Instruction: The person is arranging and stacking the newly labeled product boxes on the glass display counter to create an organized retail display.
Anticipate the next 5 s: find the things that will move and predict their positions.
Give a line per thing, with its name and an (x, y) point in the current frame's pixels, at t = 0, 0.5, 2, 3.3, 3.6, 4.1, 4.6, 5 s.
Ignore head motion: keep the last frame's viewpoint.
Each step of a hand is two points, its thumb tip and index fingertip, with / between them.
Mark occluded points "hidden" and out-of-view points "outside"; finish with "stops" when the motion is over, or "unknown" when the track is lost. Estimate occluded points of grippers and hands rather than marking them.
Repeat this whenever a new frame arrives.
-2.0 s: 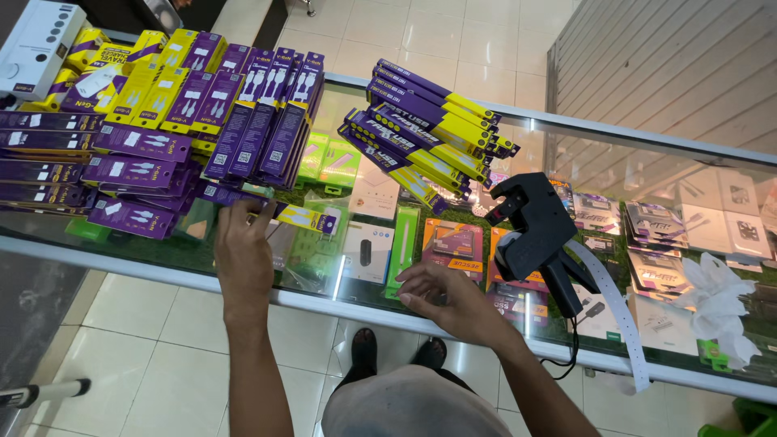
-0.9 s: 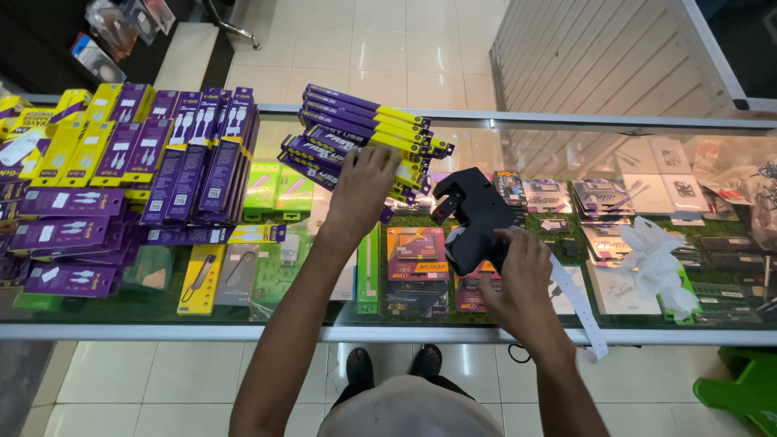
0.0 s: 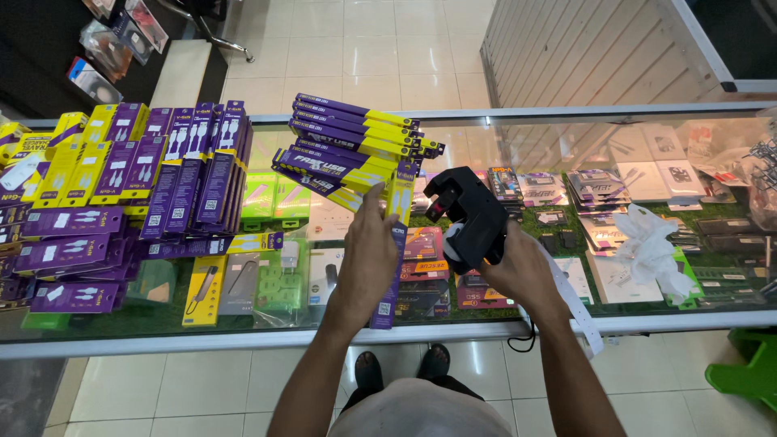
black price label gun: (471, 218) (465, 219) (488, 236) (541, 210) (534, 208) (504, 222) stops
purple and yellow cable box: (396, 243) (403, 260) (413, 267) (416, 266) (413, 266) (422, 234) stops
left hand: (389, 217)/(381, 184) (397, 231)/(383, 213) (423, 207)/(425, 203) (438, 268)/(404, 234) (406, 297)/(391, 278) (413, 259)/(431, 257) (415, 258)/(431, 255) (423, 262)/(427, 247)
right hand: (471, 259)/(494, 237) (470, 258)/(482, 254) (485, 294)/(483, 303) (457, 251)/(460, 260) (463, 240)/(474, 252) (433, 255)/(435, 260) (433, 252)/(435, 261) (431, 257)/(431, 267)

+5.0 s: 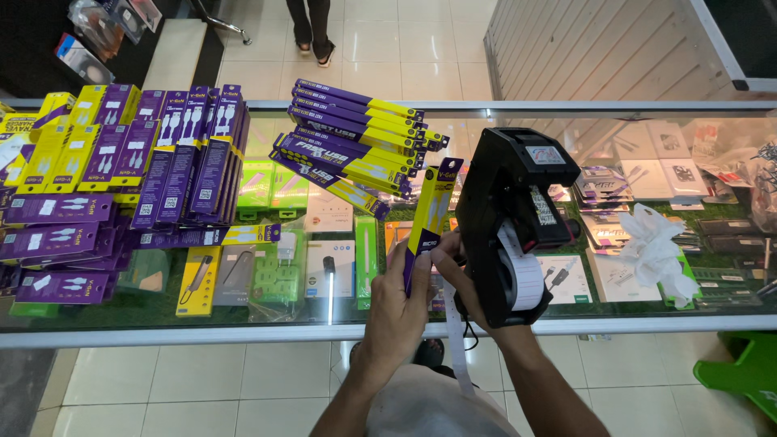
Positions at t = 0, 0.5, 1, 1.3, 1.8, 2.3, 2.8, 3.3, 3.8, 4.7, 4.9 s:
black price label gun: (512, 223) (508, 224) (382, 219) (325, 233) (308, 247) (342, 242) (354, 241) (362, 242) (443, 186) (485, 184) (476, 190)
purple and yellow cable box: (425, 233) (375, 241) (288, 278) (267, 284) (206, 268) (214, 247) (213, 239) (209, 243) (202, 243) stops
left hand: (427, 259)/(430, 243) (392, 288)/(358, 239) (278, 299)/(276, 257) (269, 304)/(261, 265) (215, 278)/(218, 259) (212, 255)/(222, 237) (230, 251)/(239, 229) (221, 253)/(234, 234) (322, 195)/(345, 167) (379, 244)/(409, 212) (361, 230)/(393, 206)
right hand: (434, 253)/(434, 263) (436, 247)/(444, 243) (356, 261)/(365, 243) (338, 275)/(346, 253) (341, 292)/(345, 277) (366, 286)/(373, 275) (373, 281)/(383, 272) (377, 280)/(388, 273) (450, 235)/(454, 222) (465, 223)/(473, 236) (460, 229)/(475, 246)

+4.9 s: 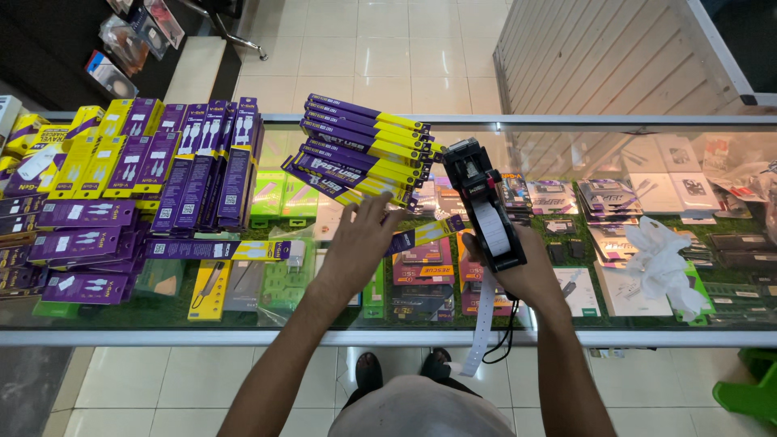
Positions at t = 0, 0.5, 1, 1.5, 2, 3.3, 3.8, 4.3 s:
black price label gun: (482, 203) (496, 212) (503, 221) (502, 235) (497, 239) (546, 227) (508, 235) (503, 233)
purple and yellow cable box: (403, 240) (399, 244) (404, 240) (363, 253) (363, 253) (400, 244) (412, 256) (443, 242)
left hand: (370, 240)/(401, 217) (336, 212)/(368, 165) (416, 262)/(416, 221) (441, 213)/(440, 185) (431, 200)/(433, 198) (411, 265)/(403, 233) (422, 264)/(407, 240) (428, 253)/(431, 234)
right hand: (465, 240)/(480, 257) (472, 245)/(489, 271) (476, 259)/(496, 293) (494, 285)/(498, 295) (495, 300)/(499, 309) (469, 255)/(480, 264) (439, 256)/(447, 270) (453, 239)/(443, 238)

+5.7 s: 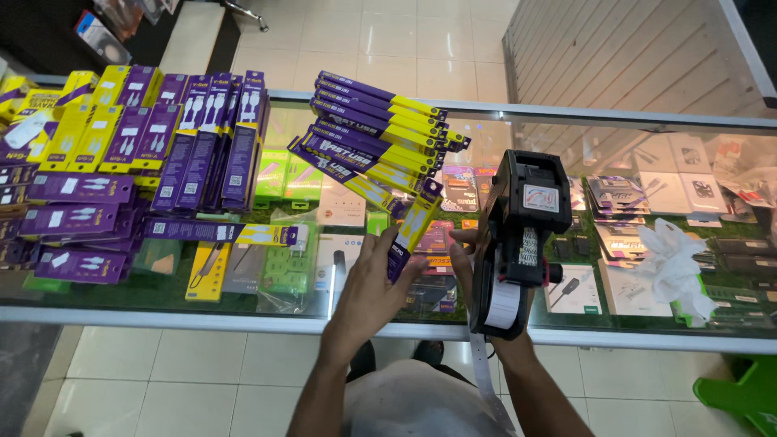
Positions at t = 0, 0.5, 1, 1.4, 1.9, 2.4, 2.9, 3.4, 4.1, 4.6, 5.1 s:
black price label gun: (520, 240) (470, 234) (464, 240) (475, 238) (489, 239) (511, 233) (512, 229) (510, 235) (502, 241) (532, 207) (517, 199)
purple and yellow cable box: (409, 235) (264, 245) (224, 227) stops
purple and yellow cable box: (346, 177) (346, 177) (346, 177) (346, 177) (349, 178) (397, 241) (418, 246) (422, 254) stops
left hand: (421, 259)/(400, 226) (283, 257)/(289, 229) (238, 241)/(242, 214) (343, 239)/(373, 198) (362, 206)/(381, 187) (421, 243)/(436, 233) (409, 261)/(408, 228) (434, 222)/(439, 193) (438, 198)/(443, 190) (439, 239)/(424, 181) (442, 239)/(418, 177)
right hand: (447, 243)/(453, 241) (411, 249)/(420, 243) (422, 255)/(425, 245) (435, 255)/(439, 241) (451, 257)/(454, 243) (457, 250)/(467, 250) (471, 255)/(481, 291) (460, 267)/(468, 297) (488, 297)/(493, 306) (463, 237)/(454, 235) (450, 241)/(432, 221)

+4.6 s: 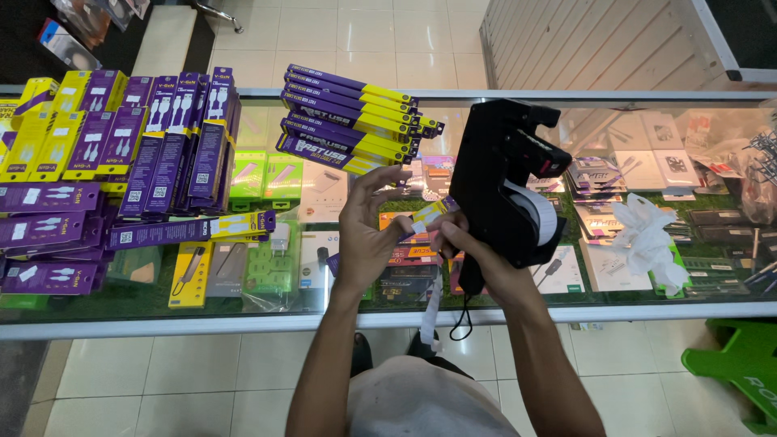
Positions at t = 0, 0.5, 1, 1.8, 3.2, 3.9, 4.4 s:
black price label gun: (504, 188) (488, 181) (484, 184) (509, 194) (494, 208) (445, 208) (445, 206)
purple and yellow cable box: (391, 238) (391, 238) (391, 238) (379, 205) (345, 224) (206, 277) (206, 253)
left hand: (413, 225)/(396, 169) (417, 225)/(390, 166) (421, 221)/(397, 170) (388, 247)/(375, 222) (368, 254)/(338, 220) (199, 283)/(211, 258) (200, 262)/(203, 225)
right hand: (438, 223)/(431, 222) (424, 227)/(407, 208) (415, 219)/(422, 223) (421, 232)/(434, 224) (412, 220)/(437, 230) (395, 233)/(410, 239) (391, 228)/(412, 241)

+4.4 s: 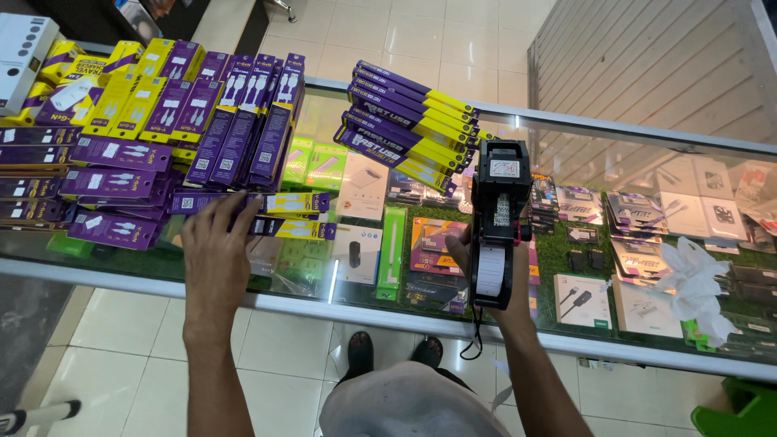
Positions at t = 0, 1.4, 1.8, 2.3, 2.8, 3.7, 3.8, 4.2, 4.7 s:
black price label gun: (498, 218) (548, 211) (537, 213) (531, 226) (550, 231) (571, 231) (601, 221) stops
purple and yellow cable box: (395, 160) (438, 215) (462, 221) (497, 226) stops
left hand: (248, 235)/(258, 200) (426, 234)/(410, 186) (446, 252)/(425, 217) (469, 215)/(459, 189) (496, 187)/(507, 156) (483, 181)/(483, 170) (494, 203)/(485, 170) (511, 251)/(503, 186) (473, 232)/(461, 195)
right hand: (440, 231)/(458, 247) (497, 221)/(486, 256) (474, 239)/(481, 255) (487, 249)/(497, 292) (521, 287)/(515, 295) (523, 294)/(520, 297) (528, 261)/(530, 274) (499, 256)/(497, 253) (498, 240)/(497, 236)

